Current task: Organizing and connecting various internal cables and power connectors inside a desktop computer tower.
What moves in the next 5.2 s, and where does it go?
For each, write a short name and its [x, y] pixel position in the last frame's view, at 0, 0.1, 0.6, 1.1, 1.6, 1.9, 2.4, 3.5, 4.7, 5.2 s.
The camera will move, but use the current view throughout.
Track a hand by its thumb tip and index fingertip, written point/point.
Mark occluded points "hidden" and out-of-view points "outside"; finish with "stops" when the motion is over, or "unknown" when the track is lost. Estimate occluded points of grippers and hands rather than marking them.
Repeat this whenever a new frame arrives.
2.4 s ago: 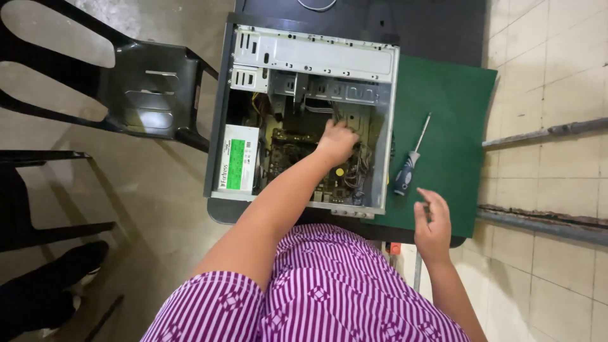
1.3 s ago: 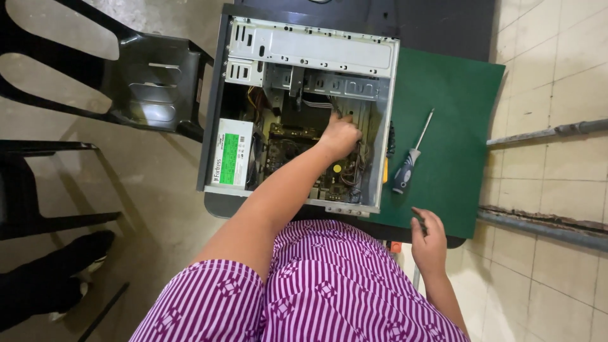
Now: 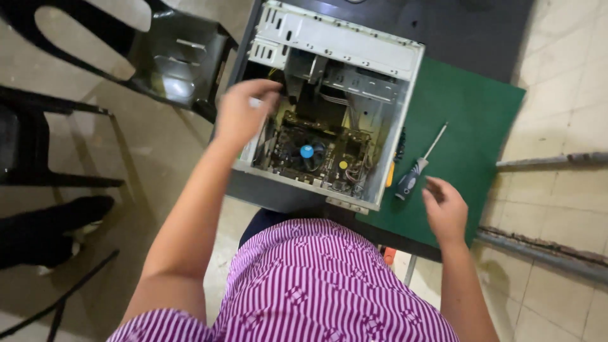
multicolored 24-pin power cable bundle: [274, 86] [274, 86] [274, 86] [274, 86] [274, 86] [277, 88] [282, 92] [286, 91] [286, 99] [290, 99]
left hand: [273, 95]/[279, 86] [228, 100]/[233, 89] [158, 117]/[172, 104] [162, 113]/[173, 103] [236, 95]/[248, 80] [272, 94]/[270, 103] [285, 93]/[273, 95] [278, 81]/[264, 75] [283, 93]/[269, 105] [281, 91]/[266, 78]
right hand: [425, 192]/[428, 180] [397, 170]/[396, 163] [268, 80]/[277, 93] [312, 91]/[317, 83] [413, 123]/[418, 118] [403, 105]/[403, 90] [374, 110]/[374, 102] [287, 98]/[287, 83] [290, 120]/[292, 110] [297, 113]/[292, 105]

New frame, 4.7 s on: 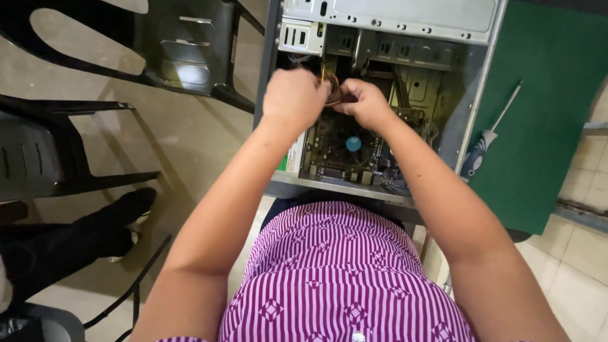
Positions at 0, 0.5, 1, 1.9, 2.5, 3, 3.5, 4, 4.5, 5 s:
yellow and black CPU power cable: hidden hidden hidden [351, 127] [378, 107] [429, 110] [427, 116] [393, 115] [369, 114] [353, 113]
multicolored 24-pin power cable bundle: [333, 90] [337, 89] [318, 67] [357, 74] [331, 36] [307, 58] stops
left hand: [331, 86]/[313, 101] [322, 78]/[303, 64] [342, 111]/[341, 109] [352, 86]/[358, 79] [320, 66]/[312, 43] [416, 93]/[417, 109] [427, 126]/[402, 141] [376, 139]/[370, 157] [347, 83]/[345, 100] [390, 71]/[363, 97]
right hand: [335, 110]/[336, 97] [347, 104]/[337, 93] [320, 83]/[317, 68] [362, 107]/[359, 105] [425, 98]/[425, 108] [403, 117]/[406, 130] [452, 114]/[446, 95] [398, 164]/[391, 164] [381, 154]/[376, 147] [344, 151]/[340, 144]

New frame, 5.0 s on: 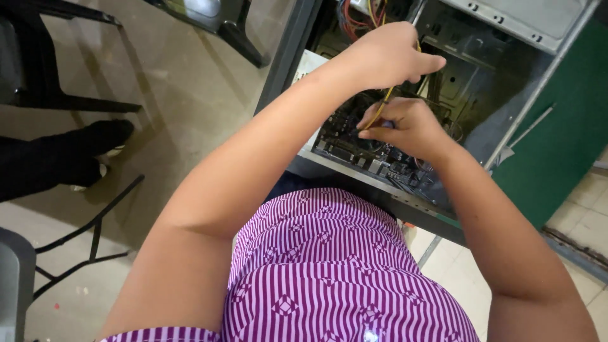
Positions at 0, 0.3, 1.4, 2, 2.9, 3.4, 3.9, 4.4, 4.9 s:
yellow and black CPU power cable: [387, 97] [360, 112] [385, 65] [391, 64] [376, 73] [371, 72] [372, 101] stops
multicolored 24-pin power cable bundle: [353, 19] [353, 19] [353, 19] [353, 19] [353, 19] [353, 19] [353, 19] [379, 47] [324, 48]
thin SATA power cable with black connectors: [396, 57] [396, 57] [396, 57] [396, 57] [396, 57] [396, 57] [396, 57] [431, 72] [420, 70]
left hand: [444, 59]/[405, 82] [421, 69]/[389, 77] [270, 54]/[278, 59] [281, 55]/[286, 63] [283, 55]/[288, 63] [286, 55]/[290, 65] [369, 36]/outside [361, 63]/[367, 55] [339, 72]/[315, 62]
right hand: [363, 136]/[361, 128] [356, 132]/[349, 125] [339, 130]/[339, 127] [343, 124]/[341, 122] [339, 130]/[336, 127] [344, 128]/[341, 128] [400, 86]/[422, 64] [452, 84]/[457, 72] [436, 82]/[443, 68]

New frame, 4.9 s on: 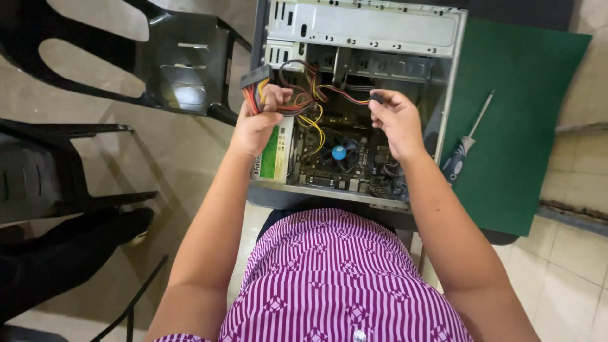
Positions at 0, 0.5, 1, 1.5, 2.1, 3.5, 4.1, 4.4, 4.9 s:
multicolored 24-pin power cable bundle: [266, 105] [293, 88] [350, 120] [353, 157] [348, 104] [326, 88] [318, 87] [328, 87] [330, 89]
thin SATA power cable with black connectors: [353, 99] [352, 97] hidden hidden [311, 99] [301, 106] stops
left hand: [283, 118]/[263, 116] [300, 108]/[297, 106] [344, 122]/[351, 117] [344, 130]/[347, 128] [297, 105]/[310, 91] [283, 91]/[291, 94] [286, 91]/[294, 92] stops
right hand: [371, 103]/[373, 92] [376, 99]/[385, 90] [353, 109]/[350, 90] [365, 159]/[366, 146] [371, 123]/[375, 111] [348, 133]/[346, 123] [337, 111]/[347, 118] [337, 121]/[339, 119] [334, 114]/[345, 118]

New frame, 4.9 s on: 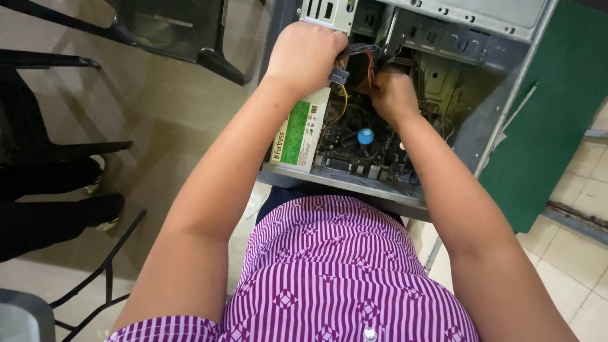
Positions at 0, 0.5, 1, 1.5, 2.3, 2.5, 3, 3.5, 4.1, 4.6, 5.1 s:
multicolored 24-pin power cable bundle: [368, 57] [368, 59] [368, 58] [371, 59] [371, 62] [369, 59] [369, 61] [351, 52] [347, 50] [339, 48] [327, 52]
thin SATA power cable with black connectors: [338, 75] [339, 75] [338, 76] [349, 31] stops
left hand: [318, 60]/[327, 59] [320, 60]/[329, 60] [336, 58]/[329, 59] [409, 108]/[371, 99] [370, 36]/[373, 31] [377, 37]/[379, 38] [377, 43]/[383, 41] [370, 84]/[372, 61] [364, 87]/[358, 69] [359, 90]/[351, 70] [344, 88]/[342, 83]
right hand: [361, 86]/[373, 92] [366, 88]/[371, 91] [366, 88]/[376, 94] [379, 108]/[376, 99] [366, 87]/[371, 88] [362, 84]/[371, 86] [366, 84]/[375, 90] [375, 89]/[377, 92] [374, 85]/[379, 95] [372, 79]/[371, 79] [363, 78]/[360, 84]

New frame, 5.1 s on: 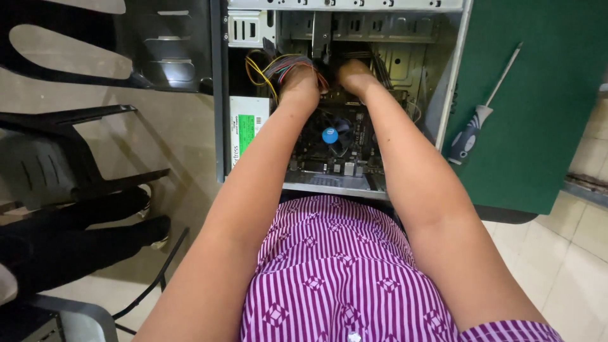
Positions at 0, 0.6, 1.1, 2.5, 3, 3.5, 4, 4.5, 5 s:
multicolored 24-pin power cable bundle: [297, 63] [305, 74] [298, 72] [299, 72] [304, 79] [304, 81] [284, 90] [281, 102] [281, 102]
thin SATA power cable with black connectors: [269, 47] [269, 47] [269, 47] [269, 47] [269, 47] [261, 48] [253, 50] [244, 80] [301, 132]
left hand: [318, 93]/[316, 89] [310, 95]/[317, 92] [305, 95]/[311, 90] [305, 99]/[314, 83] [328, 81]/[326, 89] [274, 80]/[290, 67] [262, 55]/[250, 54] [240, 78]/[225, 88] [289, 85]/[260, 89]
right hand: [340, 79]/[341, 85] [342, 78]/[342, 85] [345, 85]/[349, 92] [341, 81]/[344, 86] [335, 84]/[340, 90] [329, 88]/[321, 71] [326, 99]/[307, 78] [299, 107]/[294, 71] [312, 172]/[303, 167]

